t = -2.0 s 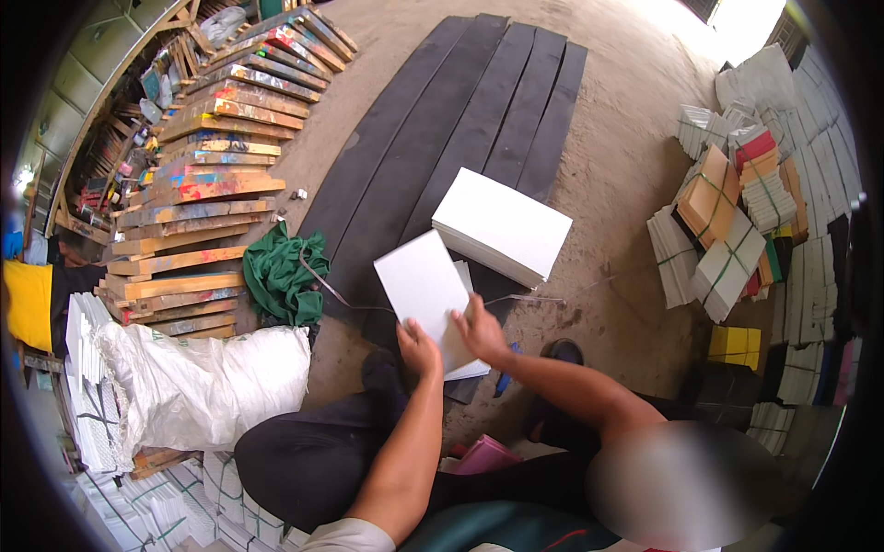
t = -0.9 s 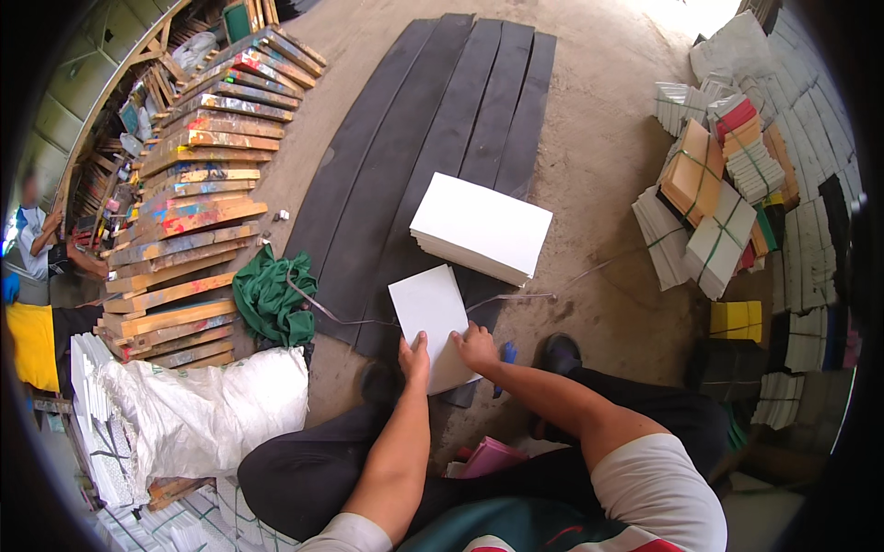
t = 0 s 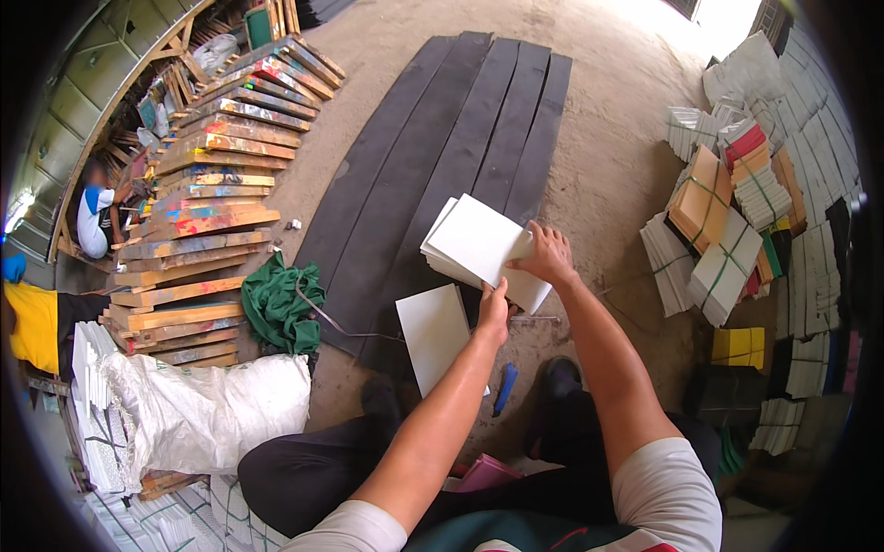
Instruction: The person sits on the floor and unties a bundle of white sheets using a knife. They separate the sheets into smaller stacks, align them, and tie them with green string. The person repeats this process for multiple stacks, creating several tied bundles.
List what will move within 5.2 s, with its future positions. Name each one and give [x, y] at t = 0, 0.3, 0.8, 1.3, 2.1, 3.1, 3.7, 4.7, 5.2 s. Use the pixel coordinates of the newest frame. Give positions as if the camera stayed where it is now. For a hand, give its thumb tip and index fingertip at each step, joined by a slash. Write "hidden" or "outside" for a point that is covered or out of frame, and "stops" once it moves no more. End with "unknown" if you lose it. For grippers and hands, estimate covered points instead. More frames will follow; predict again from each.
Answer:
batch of plain white sheets: [489, 250] [482, 258] [425, 345] [442, 345] [439, 351] [435, 348] [441, 350] hidden hidden
batch of plain white sheets: hidden hidden [485, 251] [485, 251] [485, 251] [485, 251] [482, 249] [420, 338] [430, 346]
left hand: [505, 277]/[489, 278] [473, 284]/[465, 285] [407, 352]/[390, 349] [415, 342]/[402, 336] [422, 348]/[411, 342] [415, 341]/[410, 348] [431, 315]/[421, 313] [401, 338]/[383, 342] [415, 349]/[394, 348]
right hand: [510, 263]/[532, 226] [493, 268]/[517, 234] [439, 338]/[456, 344] [457, 332]/[472, 310] [414, 314]/[421, 288] [452, 333]/[466, 321] [499, 283]/[517, 224] [437, 350]/[460, 331] [448, 358]/[471, 339]

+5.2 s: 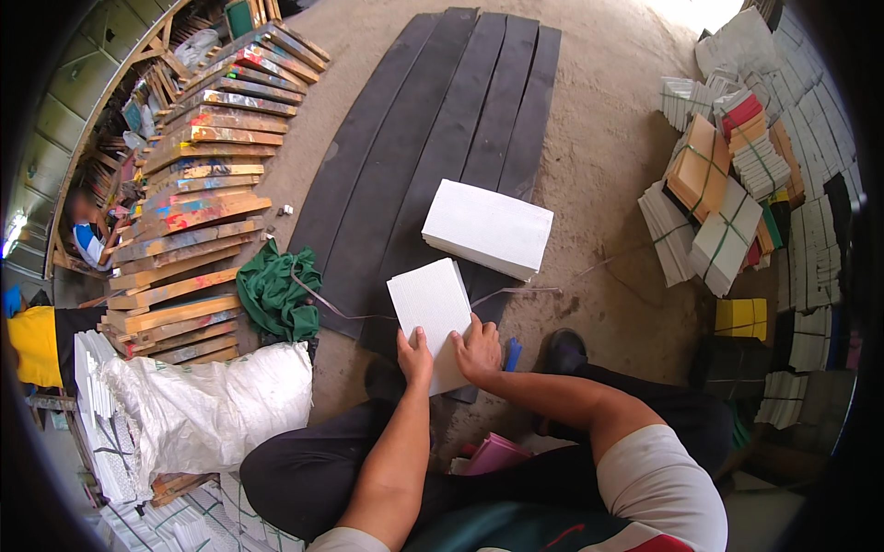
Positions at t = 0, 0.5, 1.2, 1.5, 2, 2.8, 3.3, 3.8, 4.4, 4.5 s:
batch of plain white sheets: [489, 224] [486, 224] [470, 232] [421, 314] [434, 326] [439, 325] [443, 322] [453, 340] stops
batch of plain white sheets: hidden hidden hidden [489, 228] [489, 228] [489, 228] [487, 229] [492, 226] [397, 258] [415, 280]
left hand: [420, 327]/[398, 327] [474, 269]/[462, 262] [444, 237]/[433, 235] [392, 305]/[381, 295] [410, 322]/[392, 310] [386, 316]/[412, 316] [400, 294]/[387, 291] [424, 275]/[405, 267] [371, 259]/[365, 247] [387, 277]/[384, 264]
right hand: [453, 335]/[476, 315] [513, 216]/[531, 191] [491, 228]/[506, 219] [441, 317]/[460, 302] [454, 337]/[473, 317] [461, 290]/[454, 302] [515, 237]/[536, 202] [515, 249]/[538, 221] [420, 263]/[440, 244] [427, 262]/[443, 246]

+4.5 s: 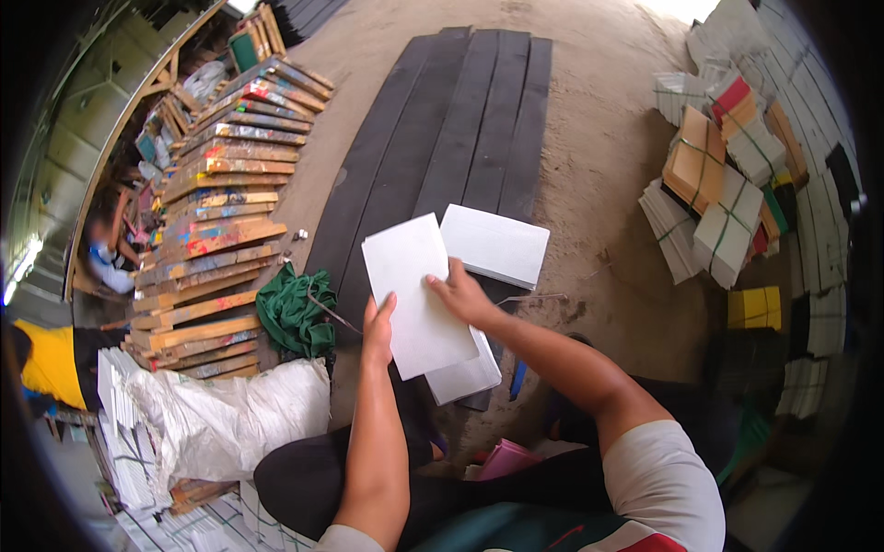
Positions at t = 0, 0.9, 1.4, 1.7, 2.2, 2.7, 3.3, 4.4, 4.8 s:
batch of plain white sheets: [418, 295] [439, 338] [440, 339] [442, 338] [444, 338] hidden hidden hidden hidden
batch of plain white sheets: [495, 244] [495, 244] [483, 246] [483, 257] [464, 225] [439, 338] stops
batch of plain white sheets: hidden hidden hidden hidden [487, 252] [487, 252] [487, 252] [478, 214] [413, 294]
left hand: [393, 293]/[390, 282] [417, 342]/[405, 327] [423, 338]/[402, 322] [423, 335]/[404, 321] [419, 331]/[407, 317] [399, 333]/[414, 321] [391, 336]/[418, 331] [377, 330]/[397, 323] [370, 289]/[360, 273]
right hand: [429, 277]/[444, 261] [451, 321]/[465, 302] [507, 264]/[523, 225] [504, 274]/[521, 243] [484, 227]/[498, 202] [462, 353]/[480, 320] [478, 299]/[479, 303] [497, 239]/[518, 219] [442, 312]/[467, 288]

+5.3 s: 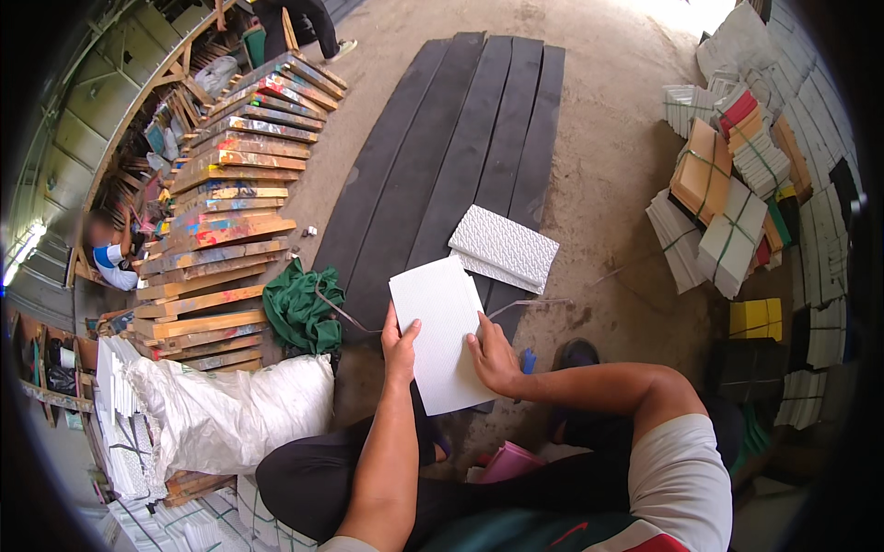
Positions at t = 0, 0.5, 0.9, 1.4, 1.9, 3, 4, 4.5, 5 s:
batch of embossed white sheets: [503, 247] [503, 247] [499, 243] [503, 250] [497, 256] [443, 338] [444, 337] [450, 336] [459, 338]
left hand: [419, 321]/[401, 295] [423, 328]/[408, 306] [422, 329]/[405, 308] [420, 333]/[403, 313] [422, 329]/[406, 309] [403, 319]/[411, 304] [396, 273]/[388, 257] [456, 272]/[439, 275] [491, 235]/[480, 225]
right hand: [470, 336]/[481, 313] [472, 331]/[481, 311] [510, 263]/[533, 235] [527, 286]/[533, 237] [517, 273]/[526, 240] [478, 363]/[499, 328] [459, 397]/[438, 350] [464, 401]/[431, 384] [475, 343]/[474, 305]

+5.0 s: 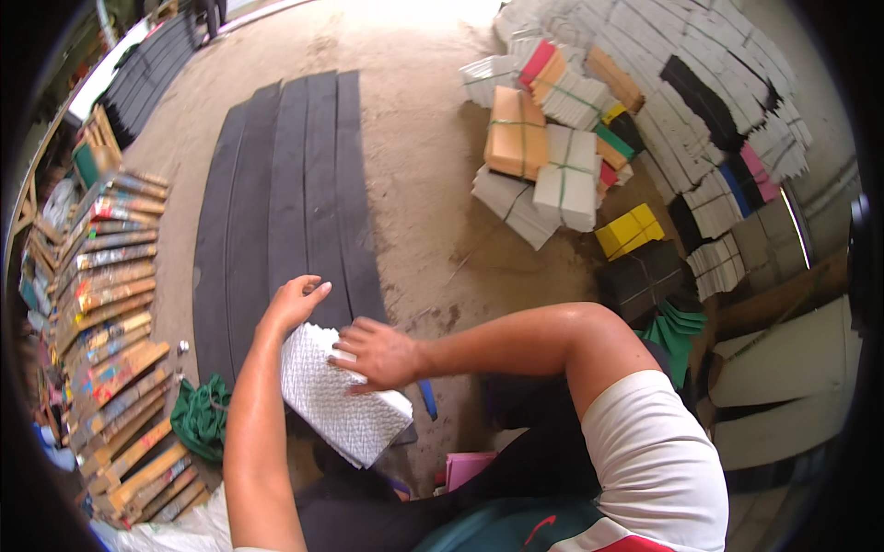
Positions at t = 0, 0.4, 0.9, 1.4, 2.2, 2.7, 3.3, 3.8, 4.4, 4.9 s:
bundle of white sheets: [568, 177] [568, 177] [571, 182] [564, 197] [391, 246] [341, 254] [349, 247] [339, 252] [338, 253] [346, 250]
blue utility knife: [428, 399] [428, 399] [428, 399] [428, 399] [428, 399] [428, 399] [423, 348] [356, 245] [352, 252] [413, 243]
green string: [565, 168] [565, 168] [565, 168] [565, 168] [565, 168] [335, 255] [343, 247] [336, 250] [335, 255] [336, 245]
left hand: [329, 287]/[318, 280] [475, 236]/[468, 239] [539, 233]/[528, 232] [542, 213]/[517, 203] [371, 260]/[379, 265] [348, 267]/[352, 276] [342, 257]/[343, 262] [343, 260]/[346, 264] [344, 262]/[347, 266] [411, 286]/[403, 292]
right hand: [359, 392]/[340, 360] [546, 188]/[581, 182] [589, 196]/[585, 209] [572, 217]/[565, 221] [431, 251]/[423, 239] [409, 343]/[402, 332] [437, 341]/[431, 339] [371, 255]/[365, 246] [371, 257]/[362, 248] [417, 248]/[426, 253]

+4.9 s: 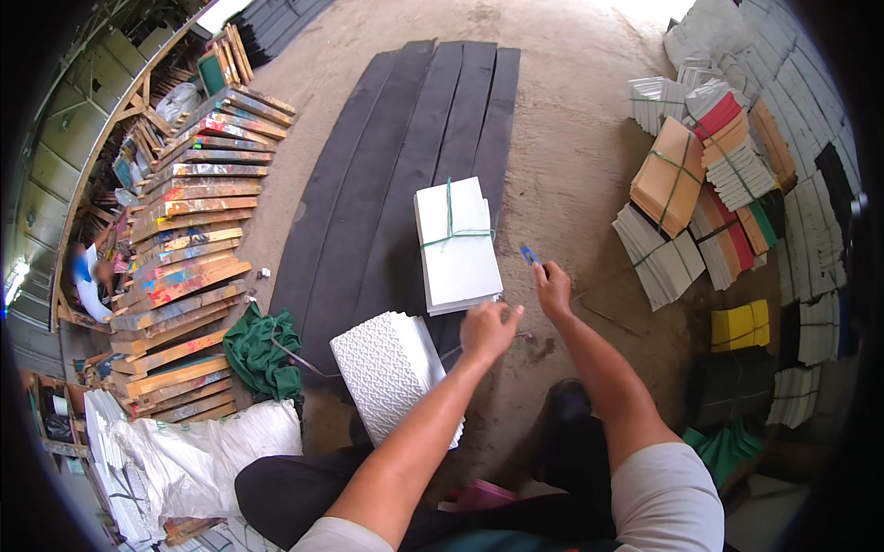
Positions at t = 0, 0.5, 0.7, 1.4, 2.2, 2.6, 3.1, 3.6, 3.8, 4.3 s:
bundle of white sheets: [457, 244] [457, 244] [457, 244] [440, 270] [448, 267] stops
blue utility knife: [532, 258] [543, 297] [546, 299] [552, 303] stops
green string: [452, 235] [441, 226] [445, 195] [376, 245] [329, 207] [332, 92] [479, 114] [587, 321] [626, 299] [607, 339]
left hand: [515, 305]/[504, 307] [457, 242]/[439, 236] [442, 196]/[434, 220] [378, 204]/[380, 192] [264, 198]/[272, 219] [214, 202]/[209, 231] [386, 206]/[394, 223] [549, 337]/[540, 336] [572, 357]/[567, 359] [548, 341]/[546, 347]
right hand: [535, 264]/[542, 271] [546, 300]/[555, 294] [506, 267]/[518, 244] [444, 258]/[450, 213] [361, 130]/[365, 126] [476, 13]/[471, 25] unknown

